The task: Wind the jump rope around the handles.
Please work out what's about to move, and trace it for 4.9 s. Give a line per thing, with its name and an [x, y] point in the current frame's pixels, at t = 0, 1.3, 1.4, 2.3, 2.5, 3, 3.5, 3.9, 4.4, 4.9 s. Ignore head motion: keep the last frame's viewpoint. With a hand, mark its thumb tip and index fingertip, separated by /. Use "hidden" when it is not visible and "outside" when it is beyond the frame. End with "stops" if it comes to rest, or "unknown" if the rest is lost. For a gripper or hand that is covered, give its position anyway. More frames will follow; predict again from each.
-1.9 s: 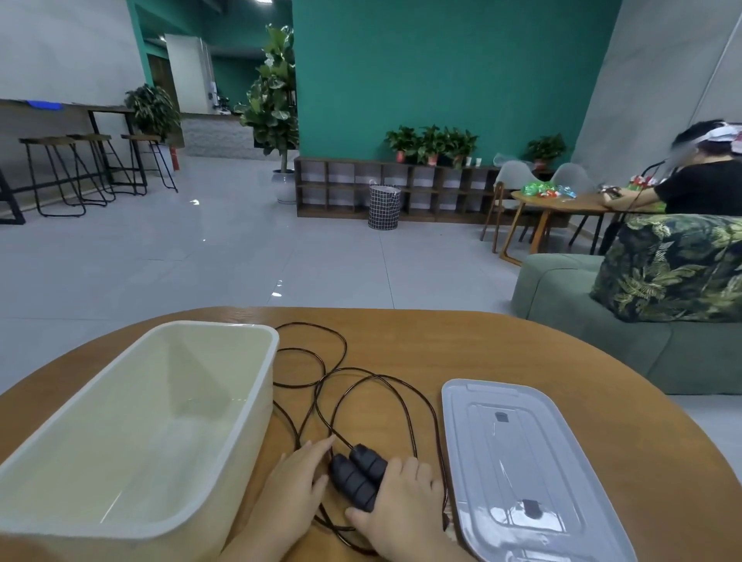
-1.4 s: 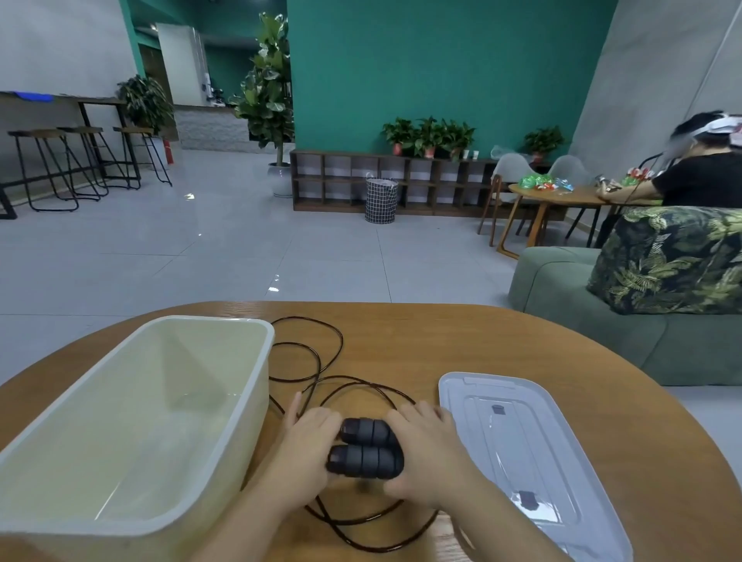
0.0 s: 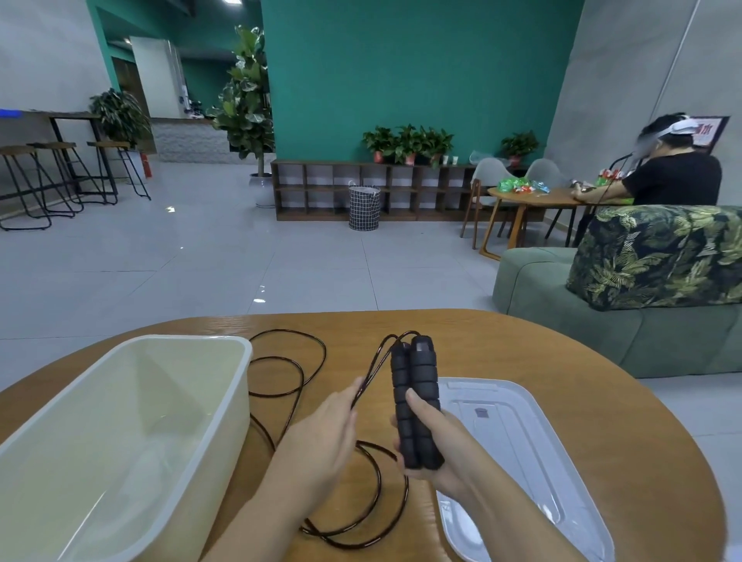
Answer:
black jump rope: [416, 401] [406, 437] [407, 436] [420, 378] [417, 376] [400, 385] [360, 391] [370, 394] [376, 375] [357, 376]
left hand: [358, 409]/[366, 365] [379, 367]/[346, 350] [383, 368]/[343, 351] [403, 390]/[415, 388] [394, 390]/[407, 399] [380, 396]/[389, 420] [364, 392]/[359, 413] [353, 404]/[371, 407] [348, 389]/[356, 402] [345, 383]/[350, 398]
right hand: [397, 396]/[393, 412] [415, 446]/[402, 419] [432, 467]/[413, 426] [422, 392]/[442, 374] [413, 405]/[415, 393] [388, 405]/[377, 404] [376, 392]/[361, 390] [367, 425]/[361, 403] [393, 386]/[357, 388] [387, 376]/[377, 353]

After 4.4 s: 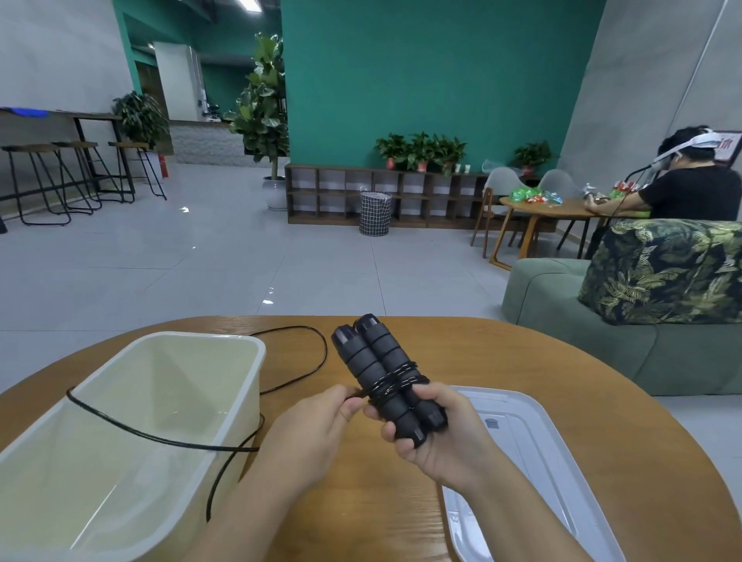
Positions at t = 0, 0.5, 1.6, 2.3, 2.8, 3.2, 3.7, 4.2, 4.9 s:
black jump rope: [390, 380] [371, 380] [389, 343] [413, 295] [390, 322] [395, 332] [425, 320] [444, 343] [394, 372]
left hand: [361, 393]/[368, 407] [358, 387]/[362, 402] [361, 320]/[370, 321] [383, 301]/[398, 320] [369, 315]/[367, 336] [352, 338]/[341, 336] [369, 329]/[363, 329] [403, 346]/[414, 344] [364, 363]/[376, 387]
right hand: [406, 392]/[370, 392] [399, 382]/[390, 358] [381, 356]/[391, 334] [427, 289]/[394, 298] [377, 335]/[388, 293] [389, 356]/[382, 331] [413, 340]/[416, 308] [441, 348]/[434, 337] [414, 357]/[409, 350]

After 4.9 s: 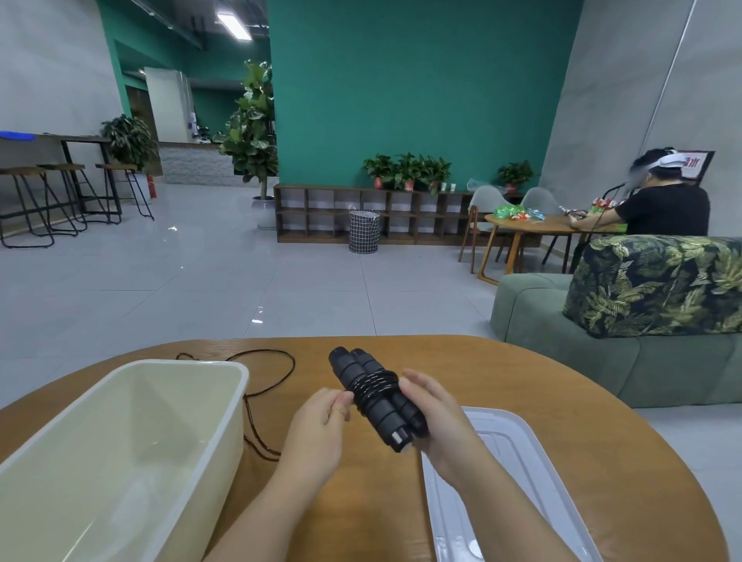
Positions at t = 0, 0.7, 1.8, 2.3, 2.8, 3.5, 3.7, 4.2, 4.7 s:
black jump rope: [377, 396] [360, 407] [357, 390] [327, 395] [328, 397] [387, 365] [390, 373] [373, 401] [381, 401]
left hand: [347, 388]/[359, 412] [335, 407]/[347, 407] [340, 396]/[322, 433] [312, 404]/[305, 426] [308, 399]/[303, 427] [351, 371]/[371, 374] [349, 373]/[367, 383] [345, 390]/[358, 394] [348, 408]/[368, 396]
right hand: [396, 380]/[391, 373] [362, 434]/[375, 403] [356, 413]/[369, 364] [336, 429]/[343, 364] [333, 431]/[339, 371] [409, 385]/[363, 383] [409, 384]/[366, 387] [394, 402]/[371, 365] [384, 440]/[373, 382]

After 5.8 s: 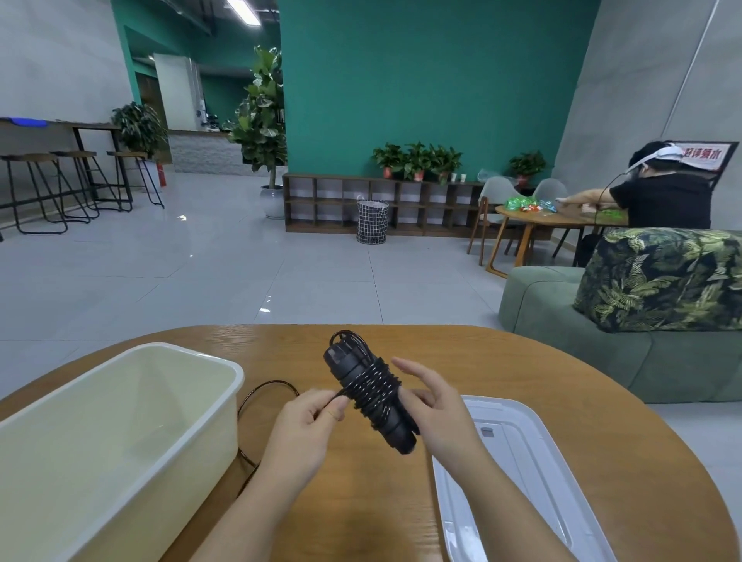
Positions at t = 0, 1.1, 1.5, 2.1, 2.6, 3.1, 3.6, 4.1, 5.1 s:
black jump rope: [372, 392] [399, 380] [387, 383] [368, 397] [367, 401] [386, 390] [367, 393] [371, 390] [377, 394]
left hand: [342, 396]/[343, 421] [343, 397]/[354, 400] [334, 389]/[346, 409] [334, 391]/[337, 416] [345, 391]/[338, 410] [345, 394]/[358, 407] [338, 380]/[334, 415] [352, 390]/[358, 400] [348, 374]/[359, 398]
right hand: [399, 387]/[386, 358] [408, 388]/[384, 391] [405, 386]/[368, 399] [388, 376]/[381, 345] [348, 423]/[358, 368] [392, 382]/[377, 377] [384, 380]/[374, 370] [349, 427]/[370, 360] [389, 376]/[388, 352]

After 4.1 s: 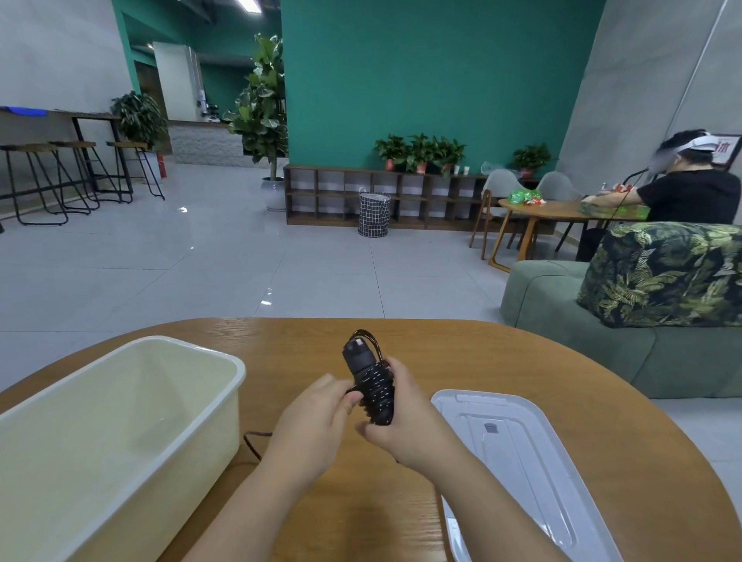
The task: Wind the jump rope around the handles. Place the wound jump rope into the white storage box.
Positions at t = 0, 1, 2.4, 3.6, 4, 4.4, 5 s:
black jump rope: [374, 386] [381, 391] [368, 443] [323, 483] [326, 493] [325, 494] [321, 498]
left hand: [356, 386]/[362, 396] [351, 370]/[363, 394] [363, 399]/[360, 392] [337, 440]/[330, 430] [335, 455]/[330, 428] [330, 457]/[330, 447] [331, 459]/[336, 446]
right hand: [353, 423]/[374, 355] [394, 372]/[393, 348] [364, 406]/[353, 379] [365, 432]/[353, 446] [366, 421]/[377, 407] [365, 449]/[358, 443] [331, 446]/[323, 440]

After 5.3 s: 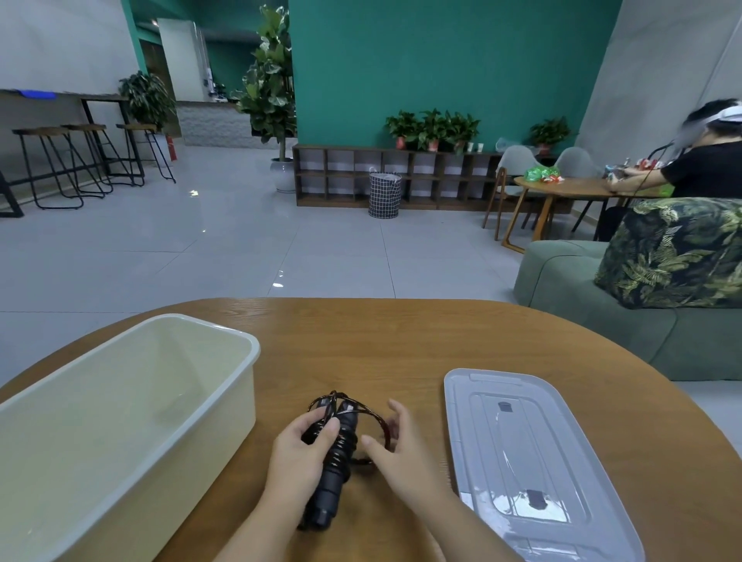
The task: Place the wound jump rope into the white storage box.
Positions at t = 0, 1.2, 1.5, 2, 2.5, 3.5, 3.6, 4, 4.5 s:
black jump rope: [335, 461] [369, 416] [376, 412] [402, 389] [409, 362] [427, 330] [418, 329] [350, 362] [350, 407]
white plastic storage box: [128, 435] [128, 435] [128, 435] [128, 435] [94, 437] [315, 391] stops
left hand: [341, 419]/[334, 408] [338, 375]/[323, 359] [313, 368]/[305, 373] [296, 346]/[308, 361] [246, 369]/[247, 351] [404, 418]/[410, 404] [396, 403]/[395, 392] [304, 368]/[302, 313] [279, 403]/[312, 386]
right hand: [361, 435]/[379, 399] [372, 389]/[367, 359] [379, 385]/[375, 354] [413, 363]/[406, 340] [412, 343]/[409, 339] [431, 318]/[420, 316] [419, 319]/[410, 314] [343, 352]/[343, 354] [348, 392]/[361, 393]

